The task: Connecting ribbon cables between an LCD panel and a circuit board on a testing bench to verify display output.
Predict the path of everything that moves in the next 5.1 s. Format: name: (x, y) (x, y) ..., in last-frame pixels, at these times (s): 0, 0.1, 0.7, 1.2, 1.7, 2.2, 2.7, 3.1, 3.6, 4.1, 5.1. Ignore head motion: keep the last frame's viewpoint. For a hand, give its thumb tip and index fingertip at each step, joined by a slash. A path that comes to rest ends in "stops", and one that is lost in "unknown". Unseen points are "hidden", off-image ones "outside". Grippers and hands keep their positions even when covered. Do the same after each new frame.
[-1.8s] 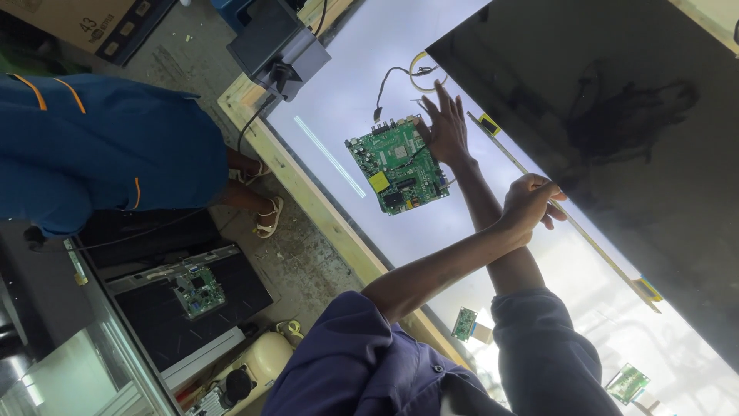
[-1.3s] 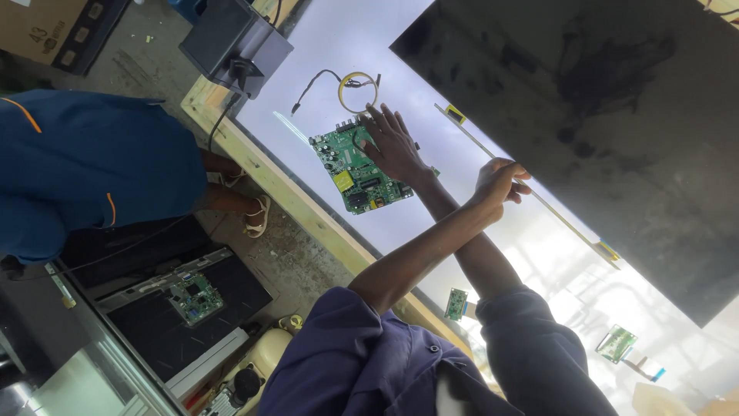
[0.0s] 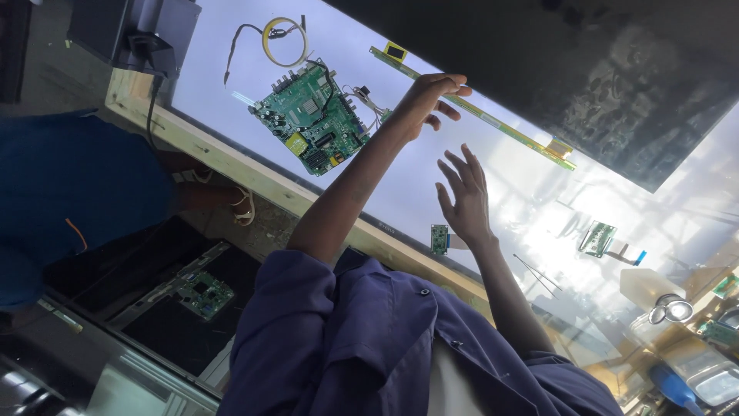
small green board with white ribbon cable: (441, 239) (441, 239) (441, 239) (427, 195) (424, 181) (453, 139) stops
left hand: (455, 86)/(466, 80) (417, 94)/(430, 83) (396, 216)/(405, 207) (420, 205)/(427, 186) (418, 159)/(423, 143) (458, 100)/(464, 88) stops
right hand: (438, 182)/(438, 163) (448, 182)/(449, 165) (462, 249)/(472, 233) (440, 202)/(450, 191) (437, 167)/(441, 167) (469, 112)/(470, 117) (471, 109)/(473, 114) (471, 109)/(473, 114) (472, 109)/(474, 116) stops

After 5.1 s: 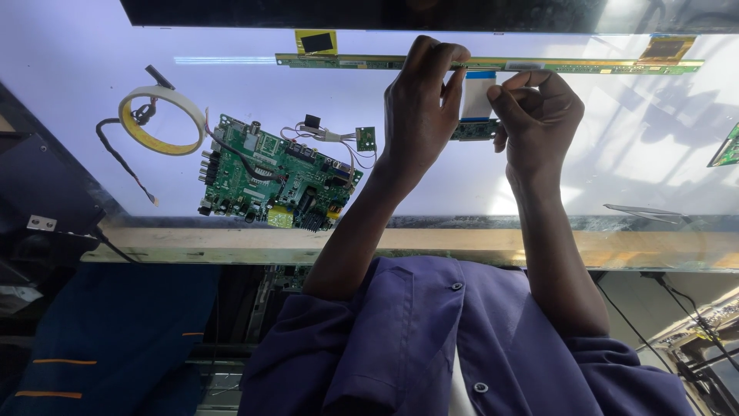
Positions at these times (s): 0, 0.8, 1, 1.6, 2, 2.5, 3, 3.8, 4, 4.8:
right hand: (491, 87)/(506, 92) (494, 84)/(509, 91) (495, 84)/(508, 91) (496, 83)/(507, 91) (496, 82)/(507, 91) (496, 82)/(510, 90) (497, 82)/(510, 88) (482, 76)/(491, 82) (487, 78)/(493, 80) (488, 84)/(498, 74)

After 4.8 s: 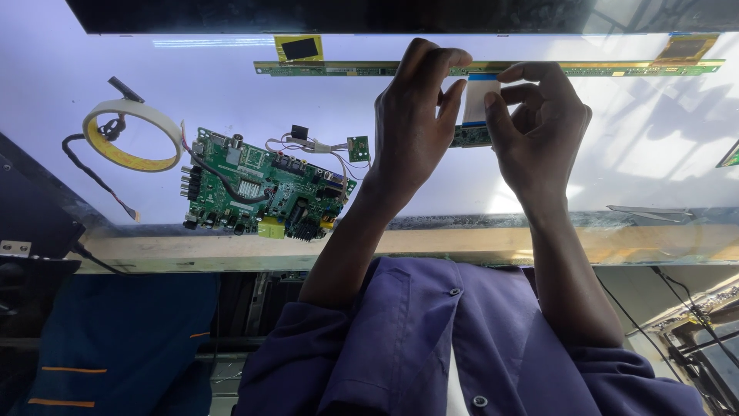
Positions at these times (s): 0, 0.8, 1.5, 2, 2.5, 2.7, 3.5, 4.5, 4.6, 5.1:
small green board with white ribbon cable: (473, 131) (478, 140) (482, 151) (479, 148) (477, 147) stops
left hand: (464, 81)/(465, 62) (474, 124)/(475, 131) (464, 70)/(469, 65) (460, 67)/(467, 69) stops
right hand: (492, 96)/(503, 86) (474, 135)/(515, 116) (490, 99)/(467, 116) (486, 95)/(465, 110) (486, 92)/(465, 113) (486, 91)/(463, 106) (485, 91)/(461, 101) (479, 90)/(465, 113) stops

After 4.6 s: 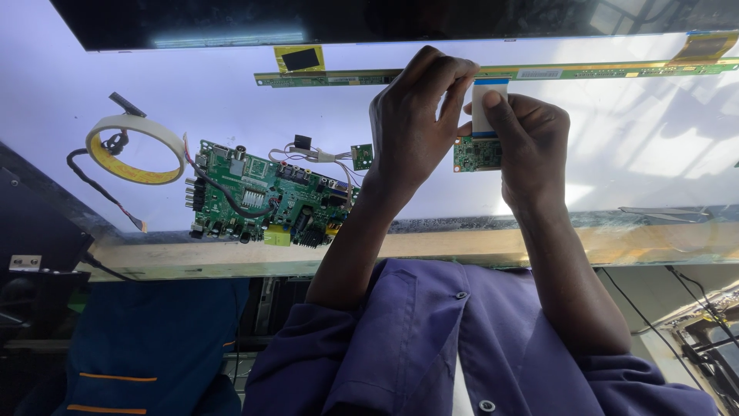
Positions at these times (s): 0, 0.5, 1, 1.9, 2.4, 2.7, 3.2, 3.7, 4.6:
large green main circuit board: (270, 194) (270, 194) (270, 194) (270, 194) (270, 194) (270, 194) (270, 194) (270, 194) (251, 218)
small green board with white ribbon cable: (479, 148) (482, 148) (478, 149) (477, 150) (479, 150) (477, 141) (471, 133) stops
long narrow panel driver strip: (497, 73) (497, 73) (498, 73) (502, 75) (506, 74) (506, 77) (491, 80) (484, 88) (484, 88)
black display cable with wide connector: hidden hidden hidden hidden hidden hidden hidden (287, 218) (335, 228)
left hand: (467, 74)/(470, 78) (468, 73)/(471, 76) (470, 72)/(471, 79) (485, 77)/(473, 78) (484, 79)/(472, 70) (480, 80)/(468, 73) (473, 97)/(459, 92) (349, 292)/(352, 283) (338, 306)/(334, 286)
right hand: (486, 94)/(474, 118) (490, 95)/(472, 116) (485, 97)/(468, 109) (485, 97)/(488, 138) (489, 98)/(488, 136) (516, 111)/(510, 145) (505, 64)/(530, 126) (381, 235)/(377, 230) (333, 289)/(326, 289)

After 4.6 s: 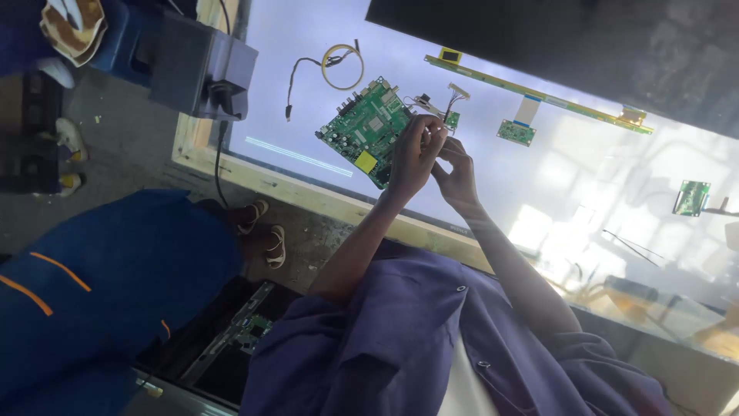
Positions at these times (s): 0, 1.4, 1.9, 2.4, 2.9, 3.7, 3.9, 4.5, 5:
large green main circuit board: (369, 131) (407, 169) stops
black display cable with wide connector: (448, 110) (501, 174) stops
left hand: (444, 130)/(442, 126) (515, 138)/(515, 135) (511, 140)/(517, 130) (513, 144)/(517, 131) (513, 141)/(516, 131) (513, 139)/(515, 133) (513, 139)/(514, 133) (511, 141)/(512, 136) (506, 139)/(513, 137)
right hand: (423, 158)/(420, 152) (526, 155)/(520, 164) (524, 151)/(518, 159) (525, 150)/(519, 158) (523, 149)/(518, 158) (526, 146)/(529, 150) (528, 144)/(536, 133) (528, 139)/(532, 134) (527, 140)/(531, 137)

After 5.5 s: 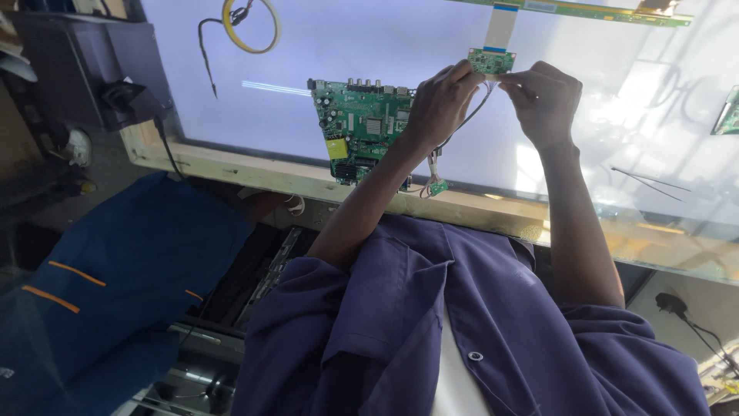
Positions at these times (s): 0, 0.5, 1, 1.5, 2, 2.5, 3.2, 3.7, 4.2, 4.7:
large green main circuit board: (366, 128) (366, 128) (366, 128) (366, 128) (366, 128) (366, 128) (366, 128) (343, 156) (343, 147) (353, 136)
small green board with white ribbon cable: (492, 59) (420, 124) stops
black display cable with wide connector: (471, 116) (374, 188) stops
black power cord with white connector: hidden hidden (307, 180) (361, 143) (392, 121) (358, 178) (294, 237) (285, 238) (300, 242) (311, 231)
left hand: (477, 87)/(481, 80) (325, 247)/(341, 253) (380, 266)/(386, 266) (387, 219)/(391, 214) (374, 226)/(375, 222) (362, 216)/(361, 211) (301, 241)/(306, 232) (291, 247)/(307, 248) (312, 247)/(325, 243) (318, 229)/(332, 236)
right hand: (499, 76)/(500, 76) (518, 98)/(511, 94) (484, 200)/(485, 210) (383, 194)/(387, 196) (397, 138)/(394, 123) (374, 180)/(368, 181) (304, 245)/(304, 235) (351, 217)/(350, 212) (365, 157)/(353, 161) (350, 124)/(346, 124)

